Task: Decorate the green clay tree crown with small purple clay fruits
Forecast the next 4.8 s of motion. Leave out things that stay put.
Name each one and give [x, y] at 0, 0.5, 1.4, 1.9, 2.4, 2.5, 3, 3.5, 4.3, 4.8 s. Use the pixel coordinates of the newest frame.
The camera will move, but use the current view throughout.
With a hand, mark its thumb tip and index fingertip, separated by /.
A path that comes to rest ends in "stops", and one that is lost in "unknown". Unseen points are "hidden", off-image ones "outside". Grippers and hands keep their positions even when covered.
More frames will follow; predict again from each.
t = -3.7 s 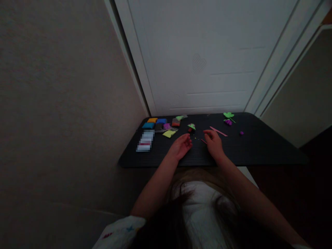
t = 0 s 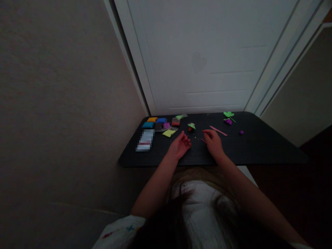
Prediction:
thin pink sculpting tool: [206, 142] [206, 142] [206, 142] [206, 142] [206, 142] [206, 142] [210, 144] [220, 145] stops
tiny purple clay ball: hidden hidden [187, 133] [187, 134] [187, 134] hidden hidden hidden [195, 140] [197, 139]
left hand: [183, 133]/[185, 137] [184, 134]/[185, 135] [185, 134]/[187, 133] [187, 137]/[187, 132] [185, 135]/[186, 134] [184, 134]/[186, 135] [183, 133]/[185, 136] [190, 137]/[190, 138] [189, 134]/[192, 139] [188, 135]/[191, 138]

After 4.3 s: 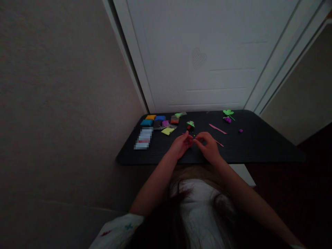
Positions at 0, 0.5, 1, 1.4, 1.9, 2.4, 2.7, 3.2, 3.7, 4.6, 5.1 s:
left hand: [188, 133]/[191, 138] [187, 133]/[189, 136] [187, 133]/[189, 136] [187, 133]/[189, 136] [187, 133]/[189, 136] [187, 133]/[189, 136] [187, 134]/[189, 136] [187, 134]/[189, 136] [174, 131]/[177, 133] [175, 131]/[178, 133] [177, 131]/[179, 133]
right hand: [195, 141]/[195, 140] [198, 138]/[198, 138] [199, 138]/[199, 138] [200, 137]/[199, 138] [202, 136]/[199, 137] [200, 137]/[198, 135] [201, 136]/[199, 137] [201, 136]/[200, 138] [201, 137]/[200, 138] [201, 136]/[199, 138] [195, 141]/[196, 141]

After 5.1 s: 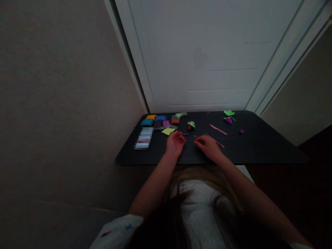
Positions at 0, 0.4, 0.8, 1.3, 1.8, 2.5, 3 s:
small purple clay strip: [185, 135] [185, 135] [185, 135] hidden hidden [193, 131] [196, 132]
left hand: [177, 131]/[180, 133] [178, 132]/[180, 134] [178, 132]/[180, 134] [196, 136]/[193, 134] [196, 134]/[196, 135] stops
right hand: [196, 142]/[197, 141] [195, 145]/[196, 143] [198, 143]/[198, 141] [204, 137]/[203, 135] [200, 132]/[200, 130] [196, 134]/[196, 130] [196, 135]/[196, 130]

